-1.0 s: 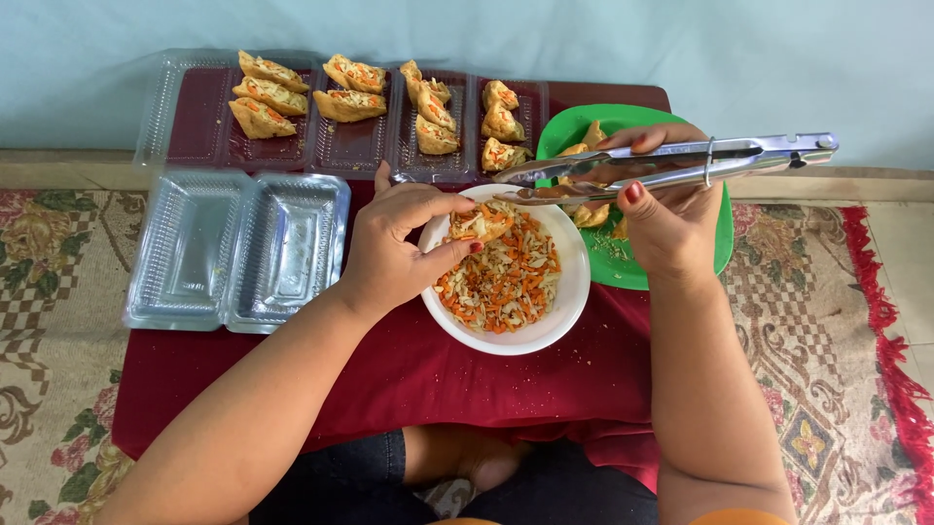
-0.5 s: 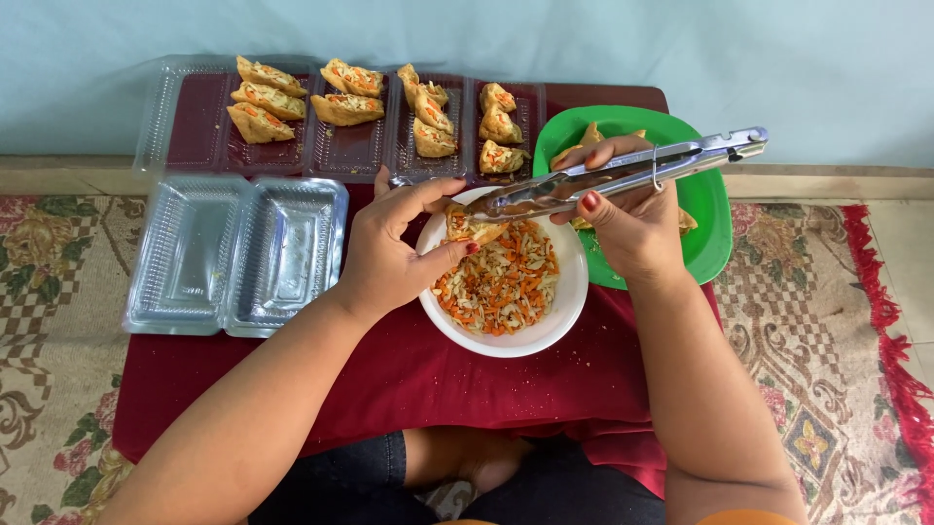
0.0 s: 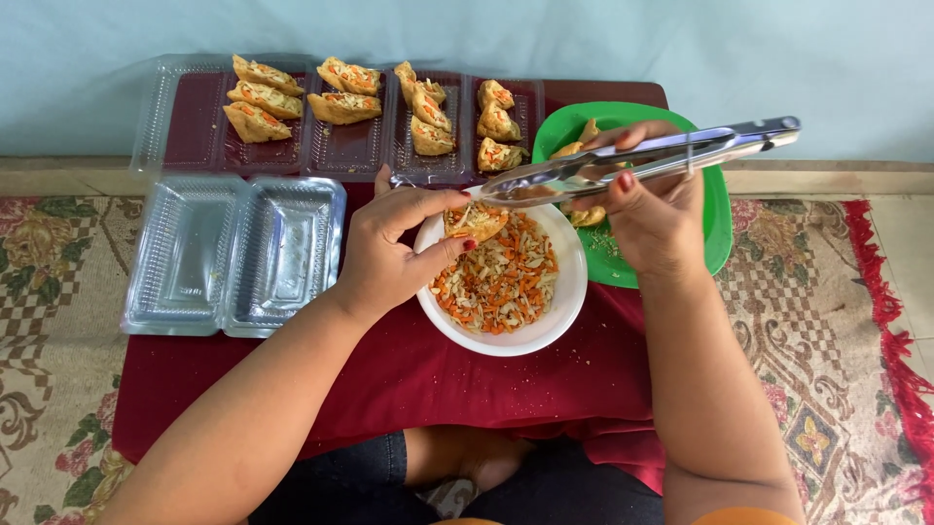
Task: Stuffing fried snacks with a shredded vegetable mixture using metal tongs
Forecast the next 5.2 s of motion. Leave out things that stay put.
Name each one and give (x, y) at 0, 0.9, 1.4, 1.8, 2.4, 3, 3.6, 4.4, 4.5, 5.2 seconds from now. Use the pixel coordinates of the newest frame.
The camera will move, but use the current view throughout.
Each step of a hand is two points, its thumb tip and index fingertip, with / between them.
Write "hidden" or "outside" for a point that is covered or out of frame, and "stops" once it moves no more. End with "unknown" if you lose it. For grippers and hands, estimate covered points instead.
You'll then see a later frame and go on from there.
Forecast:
metal tongs: (635, 162) (657, 162) (654, 182) (638, 179) (629, 176) (629, 176) (616, 175) stops
stuffed fried tofu piece: (476, 222) (479, 226) (478, 219) (478, 219) (477, 217) (476, 217) (471, 213) (413, 192) (439, 211) (480, 226)
left hand: (465, 238)/(463, 201) (474, 247)/(466, 221) (471, 243)/(462, 215) (473, 242)/(464, 215) (463, 241)/(467, 213) (470, 241)/(469, 212) (460, 231)/(469, 206) (397, 218)/(425, 166) (417, 234)/(446, 193) (453, 246)/(481, 217)
right hand: (618, 172)/(623, 145) (628, 175)/(639, 142) (609, 229)/(620, 184) (593, 217)/(605, 177) (585, 202)/(596, 169) (581, 200)/(595, 164) (575, 203)/(586, 167) (578, 197)/(589, 159) stops

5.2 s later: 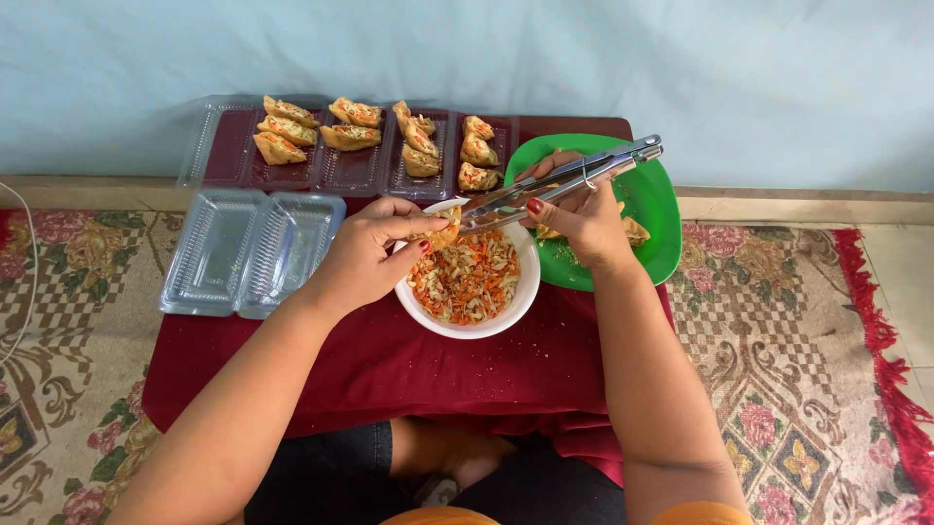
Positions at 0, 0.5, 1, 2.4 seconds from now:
stuffed fried tofu piece: (442, 227) (349, 166) (345, 153) (353, 156)
left hand: (420, 244)/(442, 220) (327, 183)/(333, 119) (329, 167)/(331, 106) (347, 171)/(350, 141)

